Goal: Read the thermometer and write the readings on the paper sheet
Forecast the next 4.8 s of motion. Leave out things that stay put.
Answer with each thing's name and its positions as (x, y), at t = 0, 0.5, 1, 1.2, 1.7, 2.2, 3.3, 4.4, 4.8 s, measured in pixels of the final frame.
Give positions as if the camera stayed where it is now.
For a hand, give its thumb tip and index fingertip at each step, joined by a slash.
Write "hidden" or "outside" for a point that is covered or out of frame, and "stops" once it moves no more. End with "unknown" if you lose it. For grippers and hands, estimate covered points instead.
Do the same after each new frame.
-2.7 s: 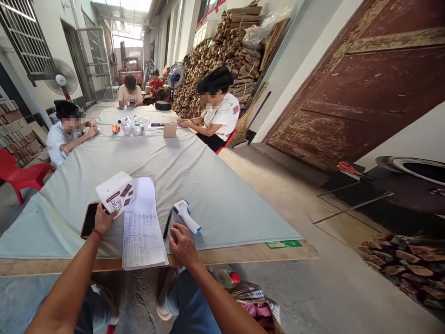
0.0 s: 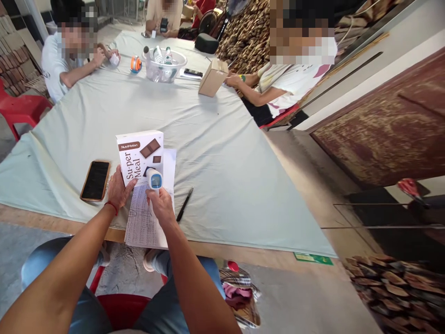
white and blue infrared thermometer: (154, 181) (185, 197) (213, 206) (219, 217) stops
black pen: (185, 204) (185, 204) (185, 204) (190, 206) (190, 210) (195, 221) (179, 208) (185, 210) (184, 209)
left hand: (136, 178)/(125, 167) (134, 178)/(117, 160) (135, 187)/(120, 172) (140, 198)/(124, 180) (144, 204)/(125, 181) (145, 203)/(129, 187) (148, 221)/(150, 201) (148, 224)/(150, 201) (149, 224)/(151, 201)
right hand: (148, 190)/(150, 196) (181, 207)/(177, 205) (212, 214)/(217, 204) (189, 206)/(194, 200) (185, 211)/(189, 201) (178, 207)/(180, 208) (174, 196)/(172, 192) (169, 203)/(170, 202) (168, 204)/(169, 205)

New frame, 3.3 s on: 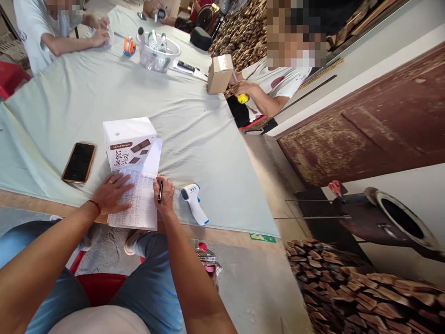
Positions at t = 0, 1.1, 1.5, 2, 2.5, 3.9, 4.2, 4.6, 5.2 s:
right hand: (157, 183)/(156, 179) (152, 188)/(152, 188) (151, 189)/(151, 190) stops

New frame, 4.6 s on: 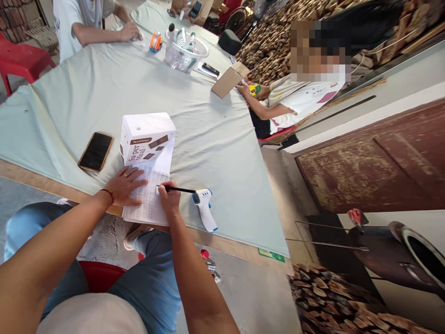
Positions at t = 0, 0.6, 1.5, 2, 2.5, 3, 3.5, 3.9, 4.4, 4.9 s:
white Super Meal box: (147, 137) (147, 137) (147, 137) (147, 137) (147, 137) (147, 137) (147, 137) (147, 137) (142, 128) (145, 147)
white and blue infrared thermometer: (204, 207) (204, 207) (204, 207) (204, 207) (204, 207) (204, 207) (204, 207) (204, 207) (204, 207) (198, 187)
black pen: (177, 189) (176, 189) (177, 190) (177, 189) (176, 189) (179, 190) (186, 192) (195, 193) (167, 182) (168, 183)
right hand: (162, 186)/(162, 188) (162, 187)/(161, 188) (162, 187)/(163, 188) (163, 187)/(163, 189) (164, 187)/(163, 189) (165, 187)/(164, 189) (170, 185)/(169, 187) (174, 182)/(169, 182) (169, 182)/(168, 166) (189, 191)/(191, 188)

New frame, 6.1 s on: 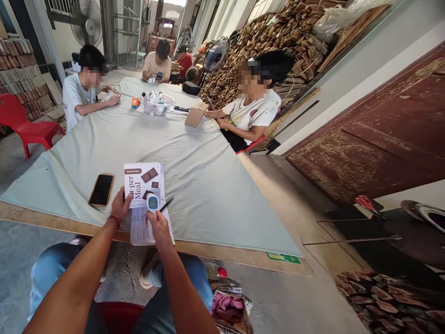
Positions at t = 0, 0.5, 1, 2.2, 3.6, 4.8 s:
white and blue infrared thermometer: (152, 204) (183, 210) (201, 221) stops
black pen: (166, 205) (166, 205) (166, 205) (178, 213) stops
left hand: (132, 194)/(130, 188) (133, 194)/(126, 188) (134, 196)/(121, 185) (143, 208)/(122, 183) stops
right hand: (147, 211)/(147, 217) (178, 216)/(177, 214) (181, 210)/(178, 202) (168, 210)/(168, 212) stops

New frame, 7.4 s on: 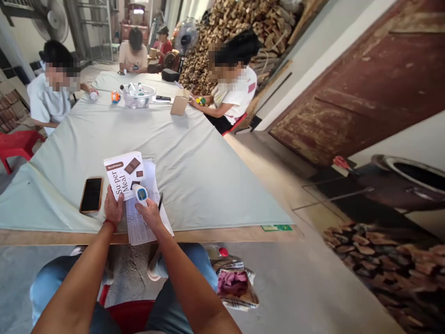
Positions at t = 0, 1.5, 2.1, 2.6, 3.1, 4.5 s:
white Super Meal box: hidden (126, 177) (133, 180) (134, 182) stops
white and blue infrared thermometer: (141, 196) (194, 202) stops
black pen: (160, 202) (154, 209) (180, 201) stops
right hand: (137, 204)/(139, 206) (163, 200)/(159, 202) (166, 202)/(165, 203) stops

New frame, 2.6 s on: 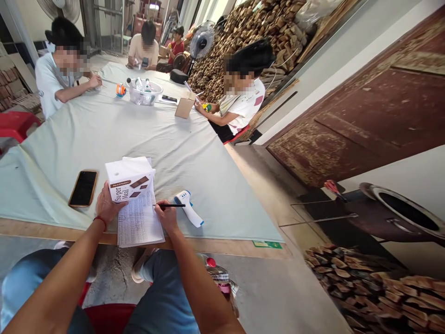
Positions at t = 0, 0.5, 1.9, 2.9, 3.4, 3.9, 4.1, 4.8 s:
black pen: (169, 205) (170, 206) (171, 206) (173, 206) (172, 206) (173, 206) (172, 207) (169, 217)
right hand: (157, 205)/(156, 207) (158, 206)/(157, 207) (159, 206)/(158, 208) (160, 206)/(159, 208) (159, 206)/(158, 208) (161, 206)/(160, 207) (160, 206)/(159, 208) (166, 208)/(161, 203)

